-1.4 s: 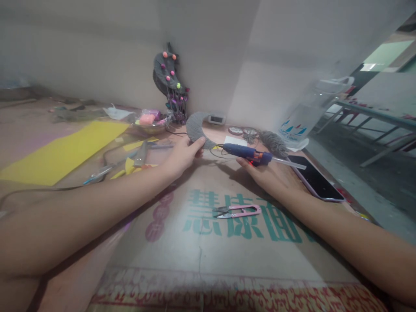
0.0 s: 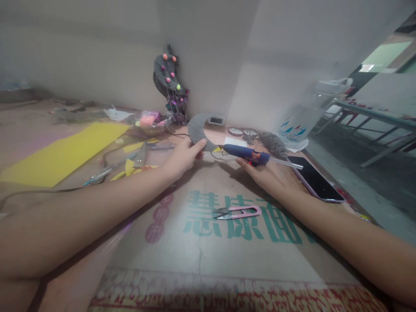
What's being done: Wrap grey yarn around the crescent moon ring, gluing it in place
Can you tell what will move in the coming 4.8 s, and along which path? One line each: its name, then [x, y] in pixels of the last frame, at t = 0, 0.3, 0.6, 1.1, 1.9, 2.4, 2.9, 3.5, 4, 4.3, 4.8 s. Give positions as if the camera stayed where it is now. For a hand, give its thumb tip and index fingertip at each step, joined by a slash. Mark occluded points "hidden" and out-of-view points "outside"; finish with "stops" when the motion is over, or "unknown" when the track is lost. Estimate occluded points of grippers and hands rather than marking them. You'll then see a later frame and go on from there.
grey yarn-wrapped crescent moon: [196, 131] [198, 133] [203, 140] [207, 145] [208, 144] [210, 145] [210, 145] [213, 149] [215, 155] [218, 158] [203, 179]
blue hot glue gun: [246, 153] [264, 135] [264, 138] [258, 138] stops
left hand: [207, 140]/[202, 149] [208, 142]/[203, 152] [213, 149]/[209, 150] [212, 150]/[211, 141] [213, 159]/[214, 146] [222, 165]/[213, 151] [222, 165]/[213, 152] [224, 169]/[218, 156] [220, 162]/[222, 160] [222, 161]/[221, 158] [226, 164]/[225, 168]
right hand: [235, 158]/[238, 159] [254, 142]/[254, 148] [258, 144]/[261, 142] [256, 146]/[261, 140] [229, 170]/[223, 164] [238, 160]/[233, 163] [237, 161]/[233, 164] [238, 162]/[235, 164] [240, 157]/[236, 157] [239, 157]/[233, 158] [236, 159]/[228, 159]

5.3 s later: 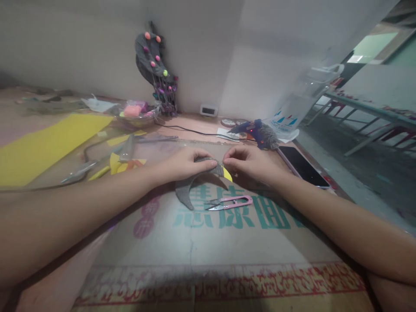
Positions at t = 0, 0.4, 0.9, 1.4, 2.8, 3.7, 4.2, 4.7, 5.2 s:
grey yarn-wrapped crescent moon: [195, 178] [195, 179] [202, 153] [212, 142] [205, 134] [206, 141] stops
left hand: [219, 163]/[215, 168] [219, 167]/[213, 174] [214, 146]/[213, 151] [212, 142]/[201, 155] [208, 140]/[199, 154] [212, 146]/[212, 136] [214, 163]/[216, 150] stops
right hand: [223, 161]/[226, 165] [221, 160]/[224, 165] [239, 138]/[239, 146] [229, 164]/[226, 172] [225, 155]/[221, 153] [219, 159]/[223, 166] [219, 158]/[222, 165] [222, 154]/[227, 163] [223, 155]/[227, 160]

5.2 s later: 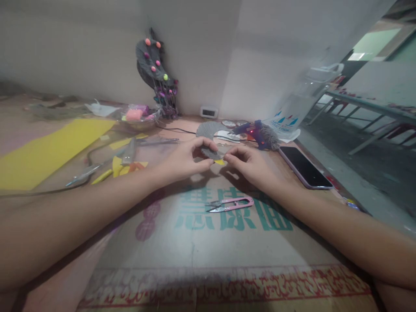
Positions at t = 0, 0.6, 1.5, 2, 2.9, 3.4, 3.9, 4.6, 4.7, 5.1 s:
grey yarn-wrapped crescent moon: [206, 143] [207, 144] [210, 146] [209, 141] [200, 164] [199, 167] [198, 170] [198, 169] [200, 166] [203, 155]
left hand: [211, 162]/[215, 152] [216, 162]/[216, 153] [211, 148]/[216, 144] [212, 143]/[211, 139] [215, 158]/[209, 165] [215, 160]/[209, 167] [216, 159]/[207, 170] [218, 153]/[212, 160] [217, 152]/[211, 157] [215, 155]/[210, 160]
right hand: [223, 156]/[227, 161] [225, 155]/[227, 161] [229, 154]/[230, 158] [236, 144]/[241, 153] [224, 155]/[229, 162] [223, 159]/[226, 165] [223, 159]/[226, 167] [221, 160]/[227, 169] [222, 157]/[228, 168] [228, 177]/[232, 175]

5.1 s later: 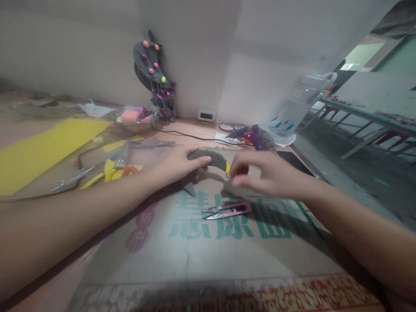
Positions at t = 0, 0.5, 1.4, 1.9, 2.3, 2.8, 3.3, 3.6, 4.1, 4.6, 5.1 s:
pink thread snips: [228, 211] [229, 190] [231, 163] stops
right hand: [225, 182]/[230, 180] [222, 189]/[214, 190] [235, 164]/[221, 158] [233, 164]/[221, 159] [234, 165]/[220, 161] [235, 165]/[221, 159] [235, 165]/[221, 160] [236, 166]/[222, 162] [234, 165]/[221, 160] stops

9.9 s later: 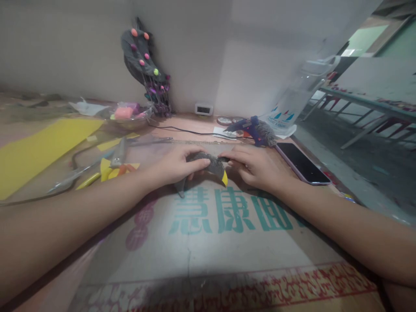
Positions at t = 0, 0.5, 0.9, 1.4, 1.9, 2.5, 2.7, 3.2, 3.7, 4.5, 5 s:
grey yarn-wrapped crescent moon: [198, 160] [198, 159] [198, 160] [198, 160] [198, 160] [198, 161] [198, 161] [198, 160] [198, 159] [198, 146] [198, 147]
pink thread snips: [229, 160] [232, 157] [230, 159] [229, 160] [230, 159] [229, 160] [229, 160] [229, 160] [230, 160] [233, 136] [233, 137]
left hand: [212, 162]/[209, 166] [212, 160]/[208, 164] [212, 161]/[208, 164] [211, 162]/[209, 166] [212, 161]/[208, 166] [211, 161]/[209, 165] [211, 162]/[209, 165] [211, 161]/[208, 165] [211, 161]/[208, 165] [190, 152]/[203, 153] [189, 149]/[198, 146]
right hand: [231, 161]/[218, 158] [233, 158]/[220, 154] [230, 161]/[218, 157] [231, 161]/[218, 159] [231, 160]/[219, 155] [231, 162]/[217, 158] [231, 161]/[218, 158] [230, 161]/[218, 156] [231, 161]/[218, 159] [236, 144]/[234, 130] [229, 142]/[218, 148]

